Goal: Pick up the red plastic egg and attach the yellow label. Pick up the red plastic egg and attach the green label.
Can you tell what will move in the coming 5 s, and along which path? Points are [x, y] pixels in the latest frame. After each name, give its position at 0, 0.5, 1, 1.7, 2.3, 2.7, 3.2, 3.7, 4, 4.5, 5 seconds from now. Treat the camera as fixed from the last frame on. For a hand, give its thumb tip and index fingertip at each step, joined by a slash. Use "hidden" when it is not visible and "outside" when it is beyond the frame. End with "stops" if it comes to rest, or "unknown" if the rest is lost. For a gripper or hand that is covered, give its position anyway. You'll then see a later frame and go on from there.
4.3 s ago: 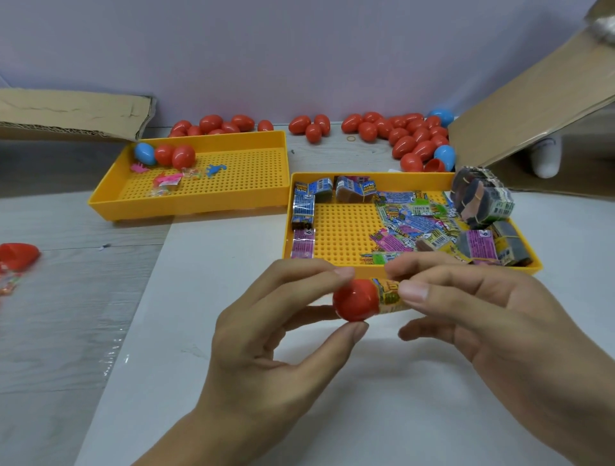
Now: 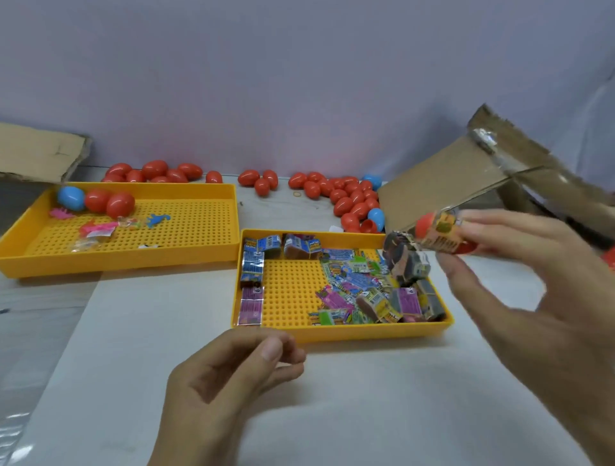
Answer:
red plastic egg: [261, 187] [261, 187] [261, 187] [321, 166] [337, 352] [314, 343] [313, 340] [310, 337] [309, 337] [272, 318] [292, 341]

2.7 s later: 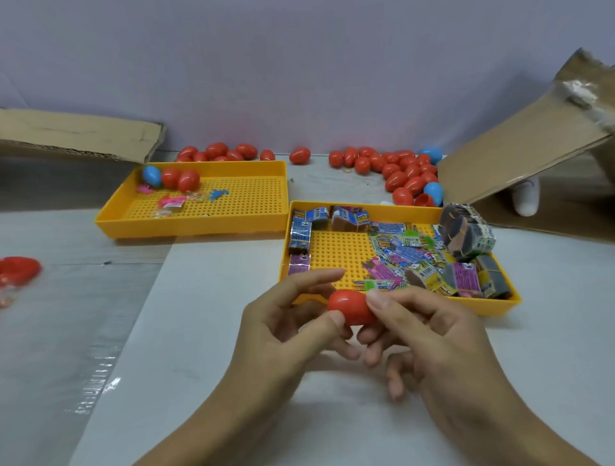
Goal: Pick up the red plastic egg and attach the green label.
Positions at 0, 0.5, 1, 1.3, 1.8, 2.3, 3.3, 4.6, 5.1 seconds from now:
red plastic egg: [352, 306] [350, 303] [348, 300] [347, 300] [311, 280] [330, 302] [320, 311] [320, 300] [334, 311]
green sleeve label: hidden hidden hidden hidden hidden [396, 281] [366, 303] stops
left hand: [344, 324]/[351, 281] [318, 292]/[340, 290] [340, 318]/[331, 273] [345, 321]/[341, 275] [319, 294]/[309, 265] [317, 300]/[354, 292] [353, 313]/[359, 316] [336, 305]/[350, 271] [360, 327]/[355, 290]
right hand: [357, 307]/[358, 311] [361, 327]/[354, 284] [361, 321]/[362, 272] [357, 323]/[359, 285] [361, 319]/[365, 290] [371, 310]/[380, 309] [372, 324]/[371, 322] [356, 340]/[368, 330] [366, 329]/[364, 331]

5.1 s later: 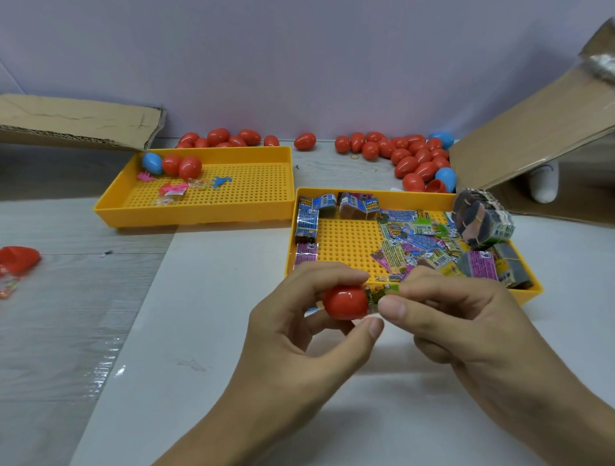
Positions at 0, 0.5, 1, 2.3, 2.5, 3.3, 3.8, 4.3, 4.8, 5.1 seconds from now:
red plastic egg: [346, 302] [343, 308] [350, 307] [368, 305] [374, 307] [384, 308] [381, 302] [381, 281] outside outside
green sleeve label: [381, 296] [378, 307] [378, 301] [394, 308] [398, 311] [400, 314] [396, 305] [393, 281] outside hidden
left hand: [375, 319]/[369, 279] [368, 324]/[373, 288] [372, 317]/[374, 254] [375, 322]/[367, 280] [380, 317]/[374, 272] [388, 332]/[371, 283] [375, 322]/[371, 266] [363, 316]/[358, 252] [359, 318]/[359, 274] [405, 342]/[395, 327]
right hand: [383, 321]/[379, 323] [389, 313]/[374, 318] [396, 316]/[374, 315] [391, 302]/[374, 303] [382, 326]/[367, 306] [389, 297]/[361, 294] [387, 289]/[364, 298] [390, 301]/[389, 265] outside outside

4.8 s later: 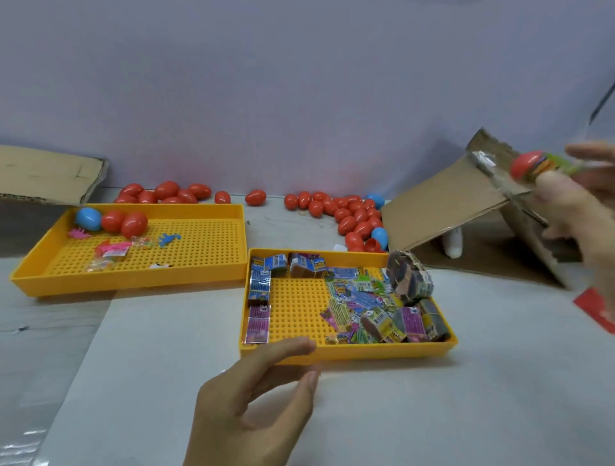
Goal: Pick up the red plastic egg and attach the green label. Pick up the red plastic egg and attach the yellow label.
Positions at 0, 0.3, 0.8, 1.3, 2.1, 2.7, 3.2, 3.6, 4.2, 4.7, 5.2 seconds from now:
red plastic egg: [534, 168] [569, 188] hidden hidden hidden hidden hidden hidden hidden hidden hidden
red plastic egg: [316, 208] [316, 208] [316, 208] [329, 202] [310, 375] [306, 361] [305, 360] [305, 370] [285, 362] [274, 363] [270, 380]
yellow sleeve label: hidden hidden hidden hidden hidden hidden hidden hidden hidden [335, 331] [313, 386]
left hand: [314, 386]/[313, 344] [357, 412]/[348, 400] [308, 209]/[314, 206] [333, 209]/[324, 199] [306, 398]/[314, 347] [297, 383]/[297, 339] [290, 381]/[301, 341] [299, 378]/[300, 350] [296, 380]/[282, 336] [283, 375]/[289, 339] [302, 378]/[315, 376]
right hand: [558, 163]/[563, 127] [588, 155]/[610, 130] [307, 377]/[292, 367] [317, 359]/[305, 366] [329, 369]/[308, 378] [314, 382]/[303, 346] [317, 392]/[306, 351] [330, 367]/[307, 373] [320, 362]/[349, 305] [341, 346]/[340, 340] [322, 394]/[306, 390]

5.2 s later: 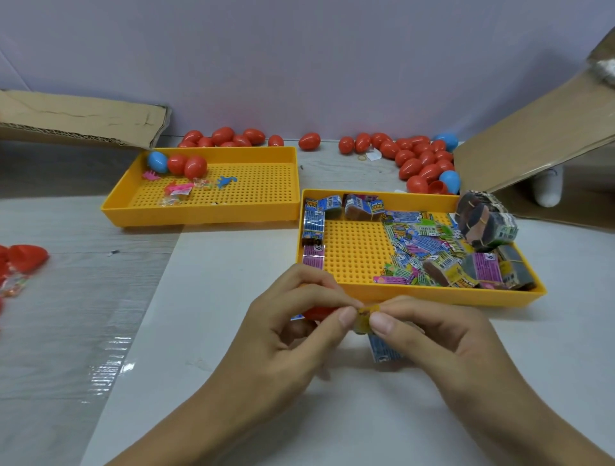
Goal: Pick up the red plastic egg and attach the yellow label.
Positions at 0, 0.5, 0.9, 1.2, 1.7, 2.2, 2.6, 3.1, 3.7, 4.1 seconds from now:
red plastic egg: [319, 311] [305, 299] [311, 299] [317, 304] [318, 299] [328, 315] [332, 320] [343, 327] [348, 331] [348, 332]
yellow sleeve label: [363, 320] [359, 302] [352, 312] [361, 325] [380, 337] [380, 337] [385, 326] [379, 338] [377, 337] [374, 340]
blue sleeve label: [383, 349] [386, 307] stops
left hand: [352, 311]/[366, 312] [342, 297]/[347, 307] [364, 326]/[353, 322] [370, 341]/[359, 334] [366, 325]/[360, 316] [367, 333]/[368, 347] [347, 325]/[373, 316] [357, 341]/[377, 306] [357, 341]/[379, 287] [364, 340]/[376, 281]
right hand: [373, 327]/[356, 324] [386, 315]/[389, 258] [379, 341]/[361, 342] [375, 339]/[351, 316] [386, 340]/[377, 341] [379, 334]/[370, 319] [386, 321]/[381, 305] [385, 330]/[372, 312] [390, 326]/[367, 307] [387, 325]/[365, 306]

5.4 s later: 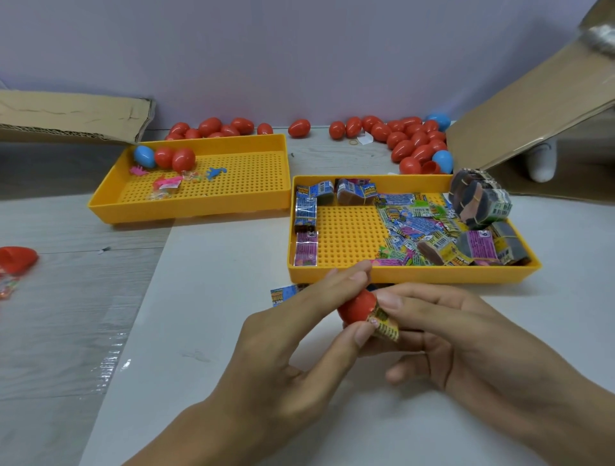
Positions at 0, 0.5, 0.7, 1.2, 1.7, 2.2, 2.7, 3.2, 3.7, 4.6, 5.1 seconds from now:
red plastic egg: [359, 306] [341, 293] [350, 303] [349, 316] [360, 319] [373, 318] [378, 322] [381, 327] [380, 324] [365, 296] [366, 300]
yellow sleeve label: [383, 324] [370, 299] [377, 303] [369, 312] [384, 327] [392, 331] [399, 336] [400, 335] [399, 333] [379, 301] [380, 300]
left hand: [362, 321]/[360, 267] [348, 308]/[338, 260] [359, 320]/[353, 276] [366, 333]/[353, 298] [366, 327]/[359, 277] [380, 343]/[368, 285] [374, 344]/[371, 275] [378, 335]/[375, 272] [375, 336]/[368, 277] [359, 320]/[356, 260] [355, 319]/[356, 260]
right hand: [384, 308]/[347, 312] [391, 296]/[358, 308] [392, 323]/[353, 319] [364, 343]/[355, 320] [388, 317]/[375, 328] [381, 324]/[362, 310] [407, 325]/[361, 314] [397, 307]/[356, 311] [377, 296]/[346, 311] [388, 321]/[375, 285] [392, 304]/[382, 296]

